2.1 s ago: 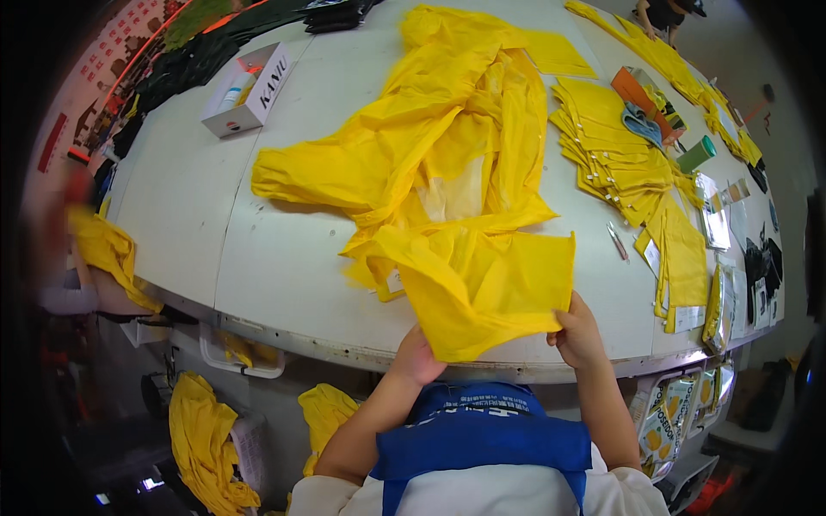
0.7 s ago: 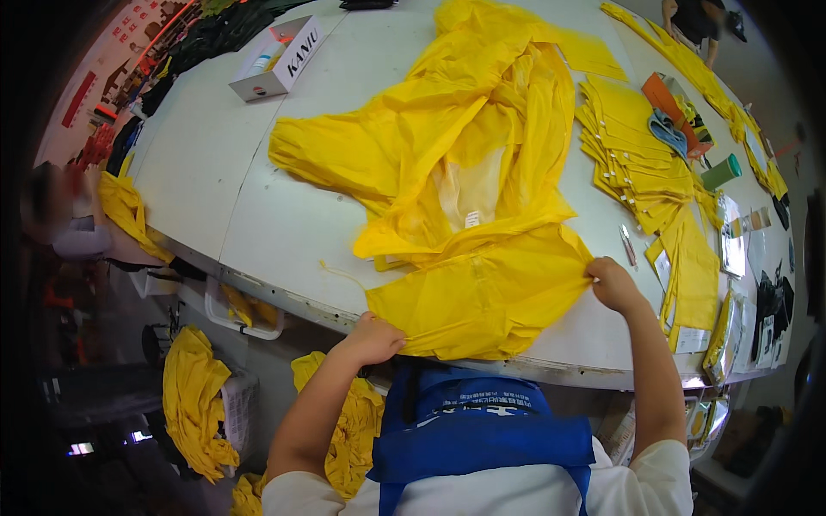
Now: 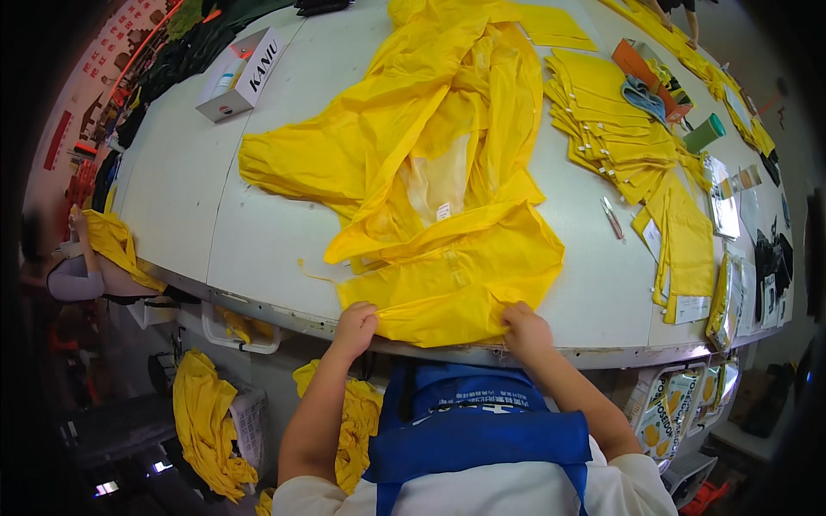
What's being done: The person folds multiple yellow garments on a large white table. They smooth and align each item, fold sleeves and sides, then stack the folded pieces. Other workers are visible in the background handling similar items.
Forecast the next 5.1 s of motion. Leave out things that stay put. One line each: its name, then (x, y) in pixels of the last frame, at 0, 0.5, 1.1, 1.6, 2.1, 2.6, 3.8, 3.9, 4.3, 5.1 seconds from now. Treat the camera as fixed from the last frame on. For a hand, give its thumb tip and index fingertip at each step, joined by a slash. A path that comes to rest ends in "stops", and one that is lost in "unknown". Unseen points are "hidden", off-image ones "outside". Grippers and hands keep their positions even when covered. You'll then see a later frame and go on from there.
yellow raincoat: (432, 174) (432, 176) (429, 185) (434, 178) (440, 172) (433, 168) (430, 160) (431, 159) (429, 155) (418, 154)
left hand: (375, 316)/(372, 319) (472, 358)/(480, 346) (486, 354)/(484, 314) (398, 339)/(387, 334) (501, 313)/(497, 283) (468, 300)/(457, 265) (486, 332)/(479, 295) (488, 332)/(479, 295) (474, 311)/(471, 307) (462, 280)/(456, 271)
right hand: (508, 331)/(506, 328) (552, 261)/(564, 254) (505, 326)/(501, 305) (462, 352)/(463, 318) (552, 301)/(557, 283) (502, 318)/(486, 302) (497, 249)/(503, 246) (490, 281)/(487, 267) (503, 306)/(500, 295) (490, 267)/(486, 254)

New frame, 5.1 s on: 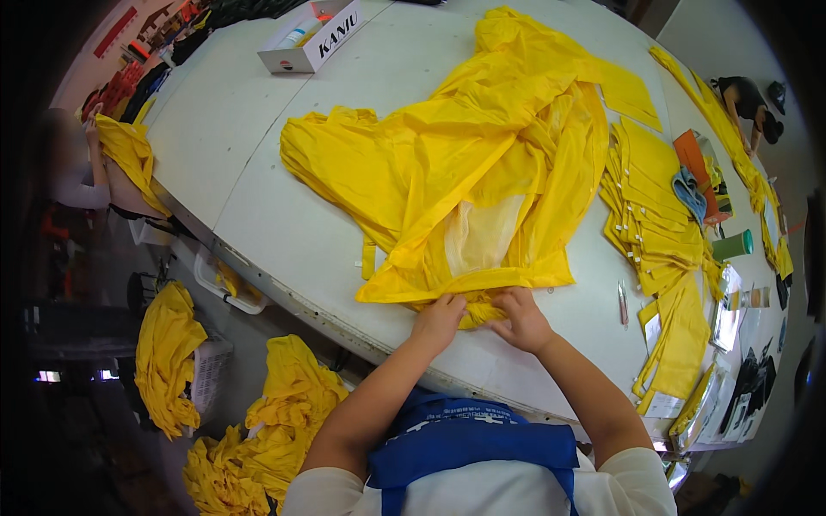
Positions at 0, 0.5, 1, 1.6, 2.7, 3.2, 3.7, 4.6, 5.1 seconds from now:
yellow raincoat: (465, 181) (466, 174) (467, 167) (471, 185) (477, 189) (491, 194) (532, 219) (461, 199) (457, 189)
left hand: (465, 315)/(462, 305) (460, 308)/(458, 298) (452, 286)/(452, 277) (460, 300)/(460, 289) (511, 326)/(501, 325) (433, 311)/(428, 310) (535, 374)/(552, 353) (295, 212)/(264, 197) (316, 218)/(291, 202)
right hand: (497, 314)/(497, 299) (501, 308)/(504, 295) (504, 291)/(505, 272) (487, 306)/(492, 296) (522, 323)/(526, 318) (564, 329)/(569, 320) (579, 188)/(597, 186) (635, 191)/(643, 197) (661, 130)/(658, 119)

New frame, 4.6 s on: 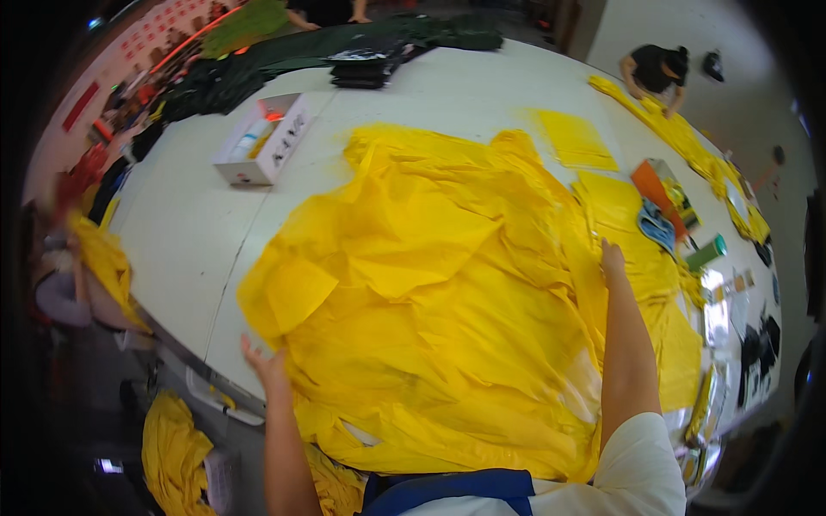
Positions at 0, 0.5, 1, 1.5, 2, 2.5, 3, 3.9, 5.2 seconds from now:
yellow raincoat: (439, 310) (435, 309) (366, 332) (342, 356) (315, 362) (409, 347) (447, 372) (400, 373) (391, 377)
small thread snips: (610, 361) (610, 361) (610, 361) (610, 361) (610, 361) (610, 361) (614, 343) (514, 432) (602, 310)
left hand: (283, 348)/(249, 335) (302, 345)/(274, 331) (382, 329)/(398, 322) (349, 375)/(336, 345) (362, 390)/(349, 372) (419, 409)/(416, 395) (466, 415)/(464, 400) (485, 440)/(470, 401) (486, 438)/(469, 393)
right hand: (599, 243)/(607, 244) (619, 195)/(614, 181) (484, 485)/(476, 477) (418, 409)/(411, 384) (360, 383)/(365, 379) (428, 397)/(420, 383) (609, 352)/(613, 339) (494, 440)/(509, 410) (598, 321)/(604, 310)

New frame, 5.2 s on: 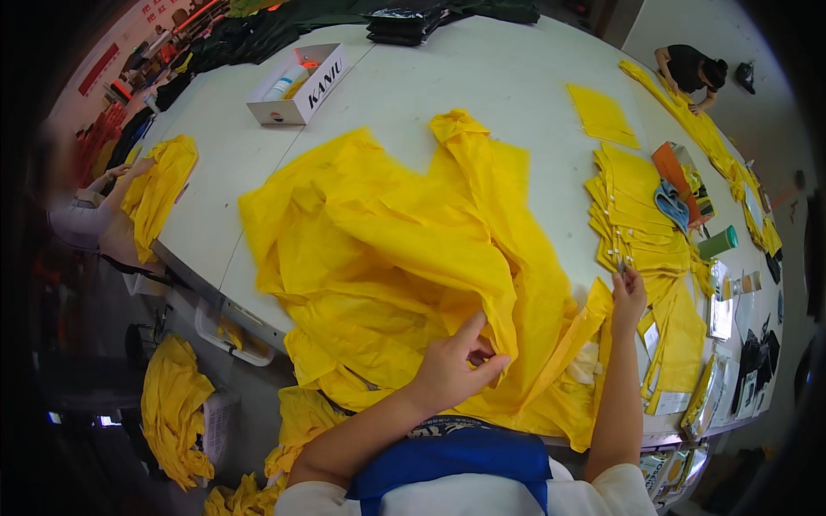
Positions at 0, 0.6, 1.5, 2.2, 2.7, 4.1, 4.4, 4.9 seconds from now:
yellow raincoat: (419, 284) (386, 282) (373, 280) (379, 262) (367, 278) (345, 288) (386, 283) (447, 305)
left hand: (505, 359)/(494, 310) (448, 354)/(425, 323) (303, 331)/(291, 318) (312, 329)/(310, 323) (309, 314)/(306, 310) (351, 355)/(347, 349) (353, 349)/(339, 340) (243, 268)/(261, 256)
right hand: (615, 279)/(622, 271) (463, 337)/(446, 312) (369, 372)/(368, 367) (373, 375)/(372, 368) (384, 369)/(378, 362) (358, 332)/(369, 324) (384, 338)/(387, 309) (650, 242)/(636, 224)

